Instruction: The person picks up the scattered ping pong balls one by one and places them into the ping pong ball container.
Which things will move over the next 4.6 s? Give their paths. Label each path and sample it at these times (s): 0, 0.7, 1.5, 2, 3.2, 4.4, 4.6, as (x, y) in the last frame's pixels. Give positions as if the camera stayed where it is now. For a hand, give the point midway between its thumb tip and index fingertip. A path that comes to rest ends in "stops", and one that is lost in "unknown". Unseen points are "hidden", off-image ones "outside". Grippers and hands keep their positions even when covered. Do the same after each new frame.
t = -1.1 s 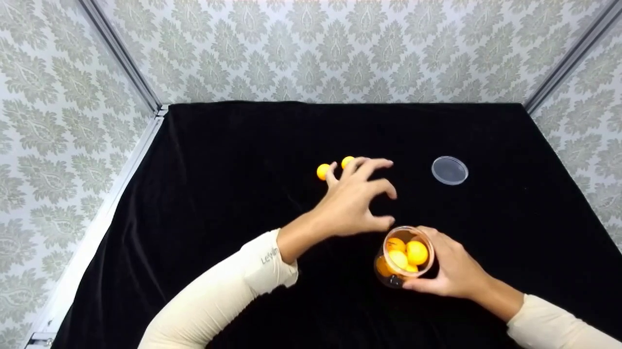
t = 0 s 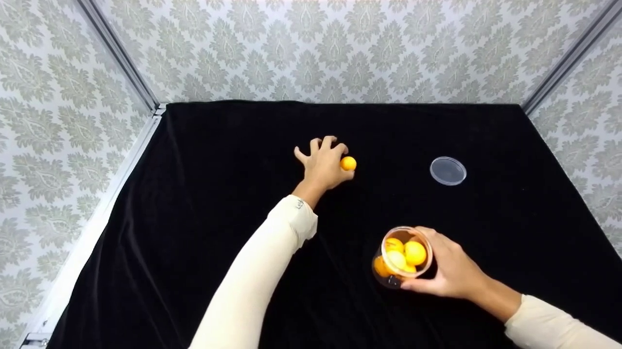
orange ping pong ball: (348, 164) (351, 163) (392, 180) (415, 228) (412, 239) (399, 241) (399, 241)
left hand: (344, 160) (344, 162) (384, 181) (405, 227) (402, 239) (377, 191) (356, 170)

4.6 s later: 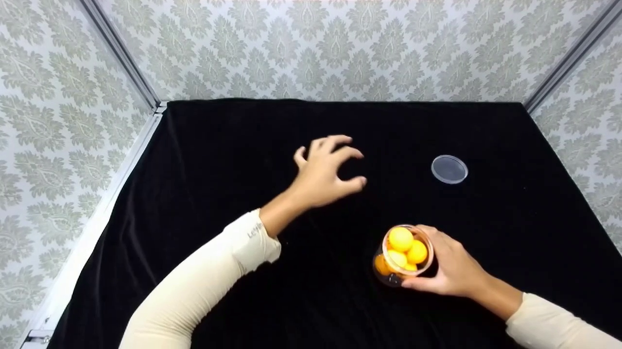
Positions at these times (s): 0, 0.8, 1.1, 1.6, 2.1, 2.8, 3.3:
orange ping pong ball: (324, 170) (324, 170) (325, 170) (324, 169) (333, 168) (413, 222) (425, 249)
left hand: (357, 168) (316, 165) (318, 167) (317, 169) (327, 168) (405, 224) (417, 249)

